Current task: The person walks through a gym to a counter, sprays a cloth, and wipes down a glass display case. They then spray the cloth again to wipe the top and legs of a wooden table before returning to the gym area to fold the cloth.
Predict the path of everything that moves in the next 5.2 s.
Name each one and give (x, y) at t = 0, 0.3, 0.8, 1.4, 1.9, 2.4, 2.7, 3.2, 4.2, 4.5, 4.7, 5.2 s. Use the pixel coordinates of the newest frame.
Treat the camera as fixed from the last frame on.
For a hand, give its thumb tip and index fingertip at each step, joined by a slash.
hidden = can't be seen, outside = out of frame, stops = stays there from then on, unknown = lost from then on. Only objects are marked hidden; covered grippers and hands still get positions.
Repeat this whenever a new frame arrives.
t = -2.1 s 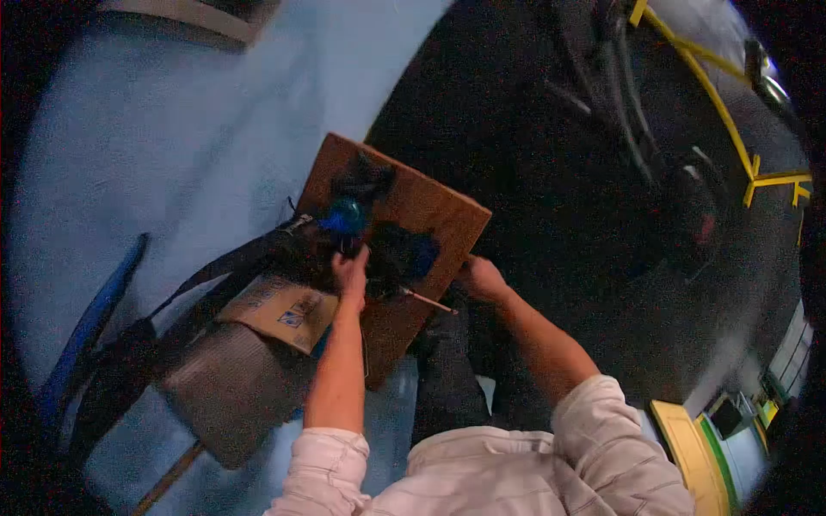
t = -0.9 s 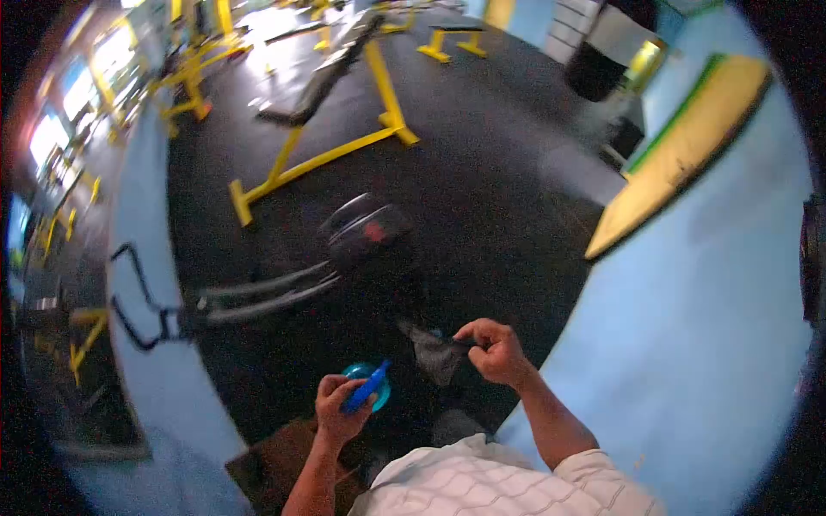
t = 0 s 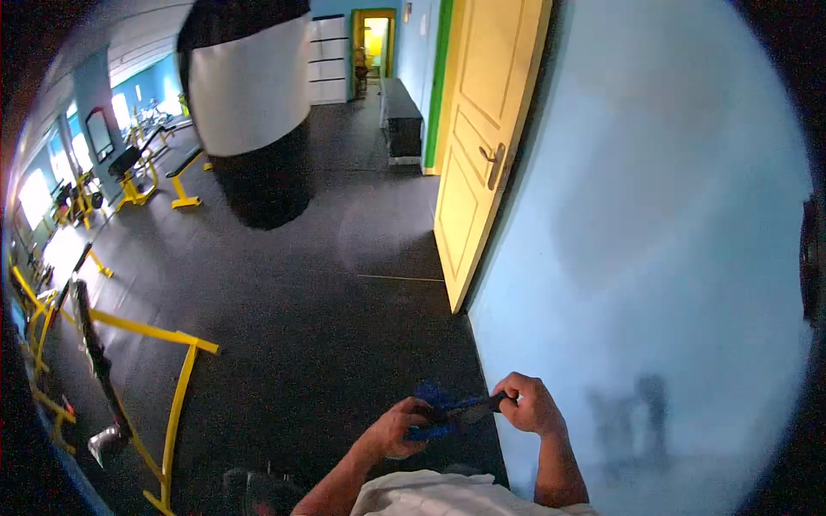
blue spray bottle: (427, 432) (427, 339) (439, 227) (414, 149) (408, 108) (439, 109) (457, 114) (483, 111) (524, 107) (526, 105) stops
dark blue cloth: (452, 405) (462, 334) (446, 246) (424, 154) (425, 114) (454, 108) (474, 115) (496, 114) (529, 108) (531, 107) (534, 109) (526, 98)
left hand: (425, 445)/(433, 422) (435, 336)/(436, 320) (447, 222)/(447, 219) (423, 146)/(423, 147) (412, 109)/(409, 107) (441, 110)/(441, 108) (462, 113)/(465, 114) (488, 111)/(490, 111) (527, 107)/(528, 108) (529, 105)/(530, 106) (531, 102)/(533, 103) (528, 99)/(527, 99)
right hand: (505, 398)/(501, 394) (488, 333)/(494, 336) (453, 246)/(452, 253) (430, 153)/(424, 157) (435, 113)/(427, 113) (463, 108)/(459, 107) (482, 114)/(478, 115) (503, 113)/(498, 115) (528, 109)/(527, 110) (530, 110)/(530, 111) (534, 108)/(534, 109) (529, 100)/(526, 100)

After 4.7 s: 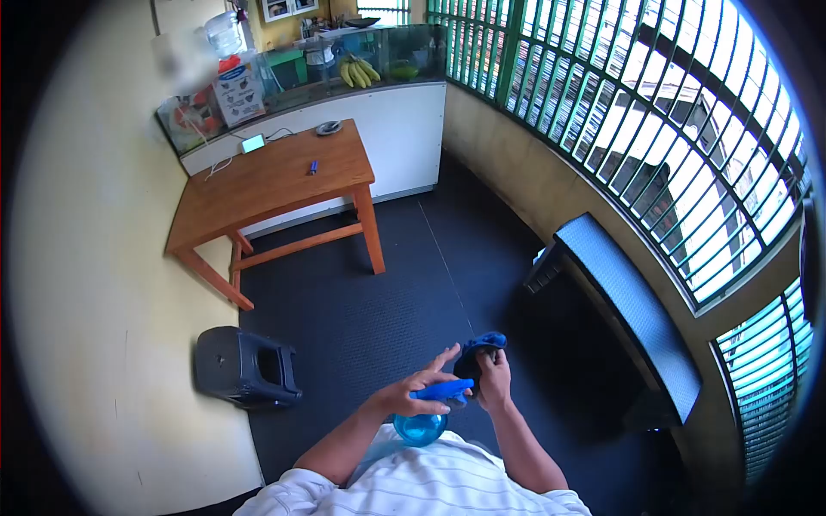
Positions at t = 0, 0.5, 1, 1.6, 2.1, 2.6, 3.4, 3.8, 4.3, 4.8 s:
blue spray bottle: (423, 414) (450, 246) (423, 164) (372, 129) (339, 131) (323, 133) (320, 138) (321, 133) (329, 130) (335, 100)
dark blue cloth: (478, 359) (454, 213) (401, 143) (345, 123) (315, 130) (301, 137) (301, 145) (300, 139) (309, 134) (313, 98)
round metal ashtray: (328, 128) (328, 128) (328, 128) (328, 128) (328, 128) (328, 128) (328, 128) (325, 130) (329, 126) (333, 83)
left hand: (444, 415)/(463, 394) (461, 239)/(459, 224) (424, 159)/(413, 150) (369, 128)/(355, 123) (339, 127)/(324, 131) (321, 132)/(308, 136) (322, 137)/(307, 141) (325, 132)/(307, 134) (331, 128)/(317, 130) (337, 99)/(323, 98)
right hand: (479, 351)/(479, 346) (473, 227)/(458, 223) (442, 155)/(432, 150) (393, 121)/(384, 122) (335, 115)/(326, 116) (289, 127)/(284, 126) (314, 133)/(302, 133) (333, 137)/(310, 134) (336, 132)/(315, 130) (339, 89)/(319, 89)

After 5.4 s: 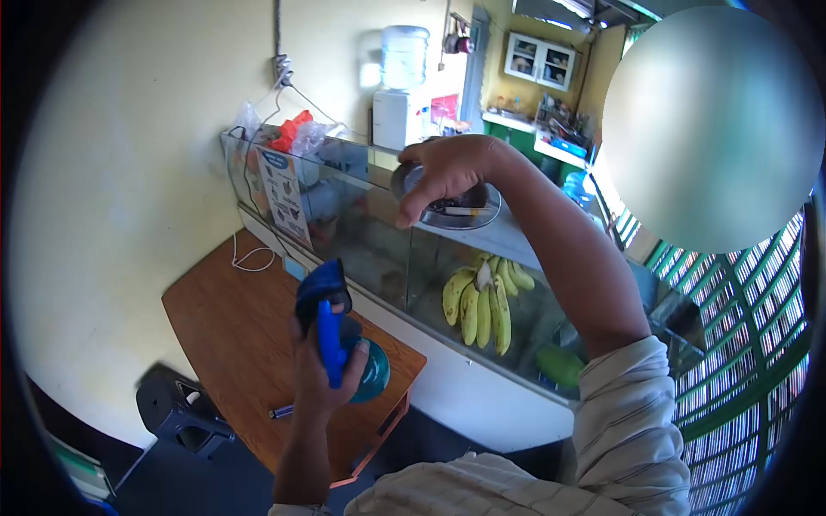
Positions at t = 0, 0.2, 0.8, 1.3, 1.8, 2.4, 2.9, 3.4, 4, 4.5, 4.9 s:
blue spray bottle: (352, 361) (373, 375) (399, 377) (339, 460) (319, 498) (367, 407) (416, 405) (427, 437) (448, 449) (537, 444) (545, 435)
dark blue cloth: (323, 289) (342, 307) (367, 311) (292, 424) (279, 474) (353, 352) (405, 348) (404, 382) (493, 445) (583, 458) (644, 375)
purple lighter: (281, 412) (281, 412) (281, 412) (281, 412) (281, 412) (500, 246) (518, 233) stops
left hand: (359, 346)/(337, 307) (382, 360)/(361, 324) (408, 362)/(386, 328) (343, 449)/(317, 431) (323, 492)/(300, 482) (377, 405)/(366, 373) (425, 403)/(418, 367) (440, 437)/(443, 402) (457, 455)/(481, 426) (554, 440)/(559, 430) (555, 433)/(568, 410)
right hand: (408, 230)/(410, 173) (428, 219)/(427, 179) (429, 223)/(419, 181) (293, 380)/(286, 359) (291, 418)/(288, 409) (508, 263)/(514, 242) (521, 269)/(522, 257) (430, 389)/(409, 390) (528, 447)/(498, 424) (608, 476)/(599, 451) (643, 368)/(657, 363)

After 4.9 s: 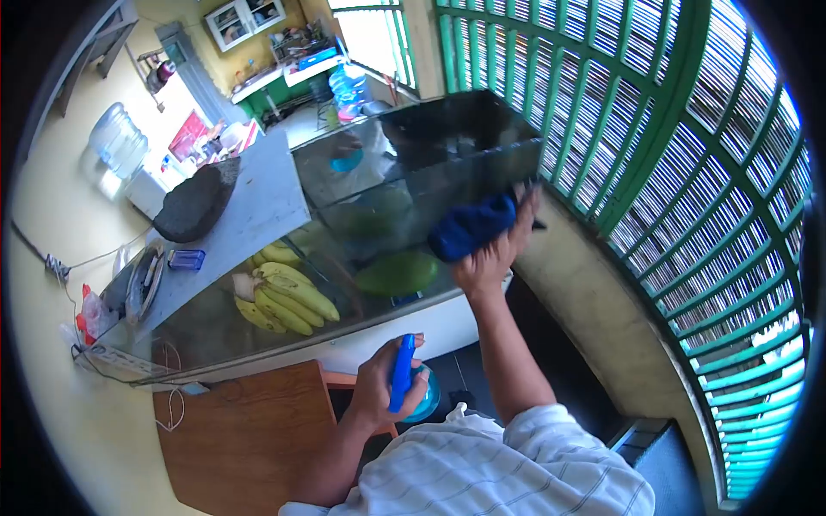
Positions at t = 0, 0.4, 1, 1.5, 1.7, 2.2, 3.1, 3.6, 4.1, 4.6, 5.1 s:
blue spray bottle: (412, 386) (383, 395) (380, 403) (357, 411) (347, 416) (326, 433) (297, 445) (297, 456) (304, 446) (276, 489) (230, 470)
dark blue cloth: (475, 226) (463, 212) (412, 222) (358, 237) (372, 313) (354, 321) (262, 334) (195, 330) (207, 321) (194, 328) (223, 330)
left hand: (423, 373)/(416, 339) (394, 385)/(384, 352) (391, 396)/(379, 365) (364, 400)/(349, 371) (356, 407)/(338, 379) (328, 419)/(305, 396) (298, 435)/(276, 413) (300, 446)/(277, 427) (306, 438)/(285, 423) (279, 481)/(257, 464) (229, 460)/(215, 442)
right hand: (464, 220)/(482, 197) (422, 211)/(458, 160) (387, 229)/(433, 174) (334, 254)/(340, 207) (370, 328)/(344, 319) (349, 337)/(324, 332) (273, 352)/(245, 345) (201, 345)/(172, 321) (221, 337)/(198, 320) (204, 348)/(183, 330) (225, 342)/(206, 319)

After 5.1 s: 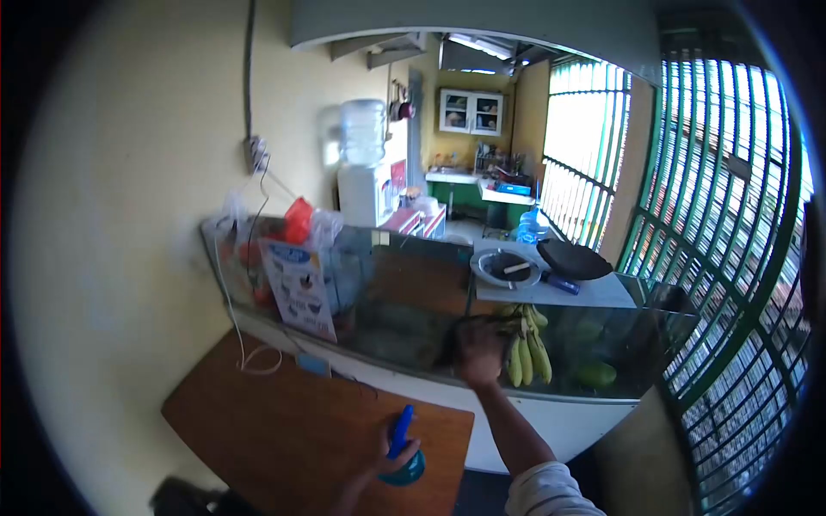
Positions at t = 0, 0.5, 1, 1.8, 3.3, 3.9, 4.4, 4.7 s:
blue spray bottle: (401, 450) (360, 383) (311, 361) (298, 364) (221, 335) (217, 343) (203, 335) (196, 337)
dark blue cloth: (472, 343) (427, 324) (394, 310) (371, 347) (269, 282) (272, 296) (216, 253) (260, 297)
left hand: (416, 440)/(408, 418) (373, 377)/(372, 356) (320, 357)/(326, 338) (306, 361)/(310, 343) (227, 332)/(234, 318) (223, 340)/(229, 327) (207, 329)/(213, 320) (200, 332)/(205, 321)
right hand: (460, 352)/(466, 327) (410, 331)/(420, 306) (378, 315)/(393, 293) (358, 352)/(362, 335) (271, 286)/(273, 262) (268, 306)/(260, 291) (215, 262)/(218, 249) (257, 308)/(253, 295)

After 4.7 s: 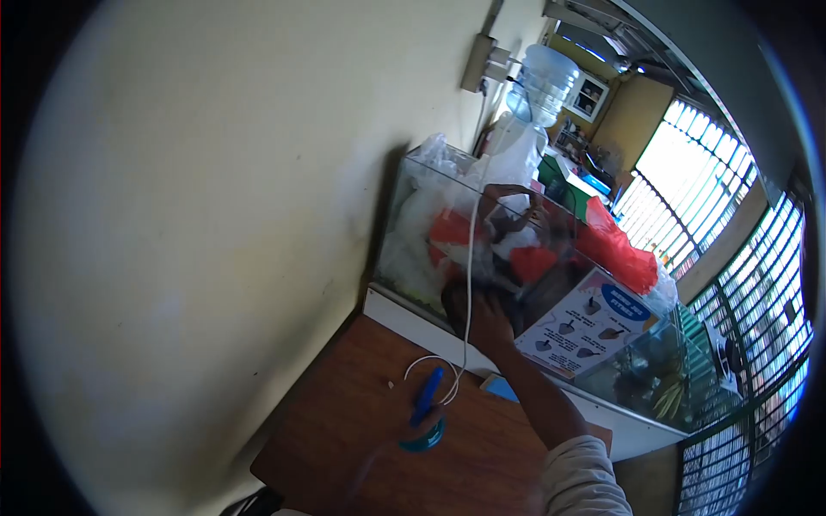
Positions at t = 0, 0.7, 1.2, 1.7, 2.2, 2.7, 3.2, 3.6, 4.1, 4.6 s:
blue spray bottle: (423, 414) (392, 397) (376, 401) (406, 433) (468, 489) outside outside outside outside outside
dark blue cloth: (478, 307) (415, 210) (406, 285) (509, 377) (539, 498) outside outside (599, 488) (595, 481) (598, 449)
left hand: (440, 408)/(437, 379) (409, 389)/(402, 362) (388, 393)/(381, 370) (419, 425)/(410, 394) (478, 480)/(485, 460) (561, 514)/(569, 499) outside outside outside outside
right hand: (468, 323)/(461, 300) (408, 240)/(401, 207) (398, 309)/(384, 292) (511, 379)/(505, 369) (563, 487)/(553, 483) (606, 510)/(599, 507) outside (586, 501)/(599, 483) (587, 501)/(593, 481) (592, 460)/(600, 441)

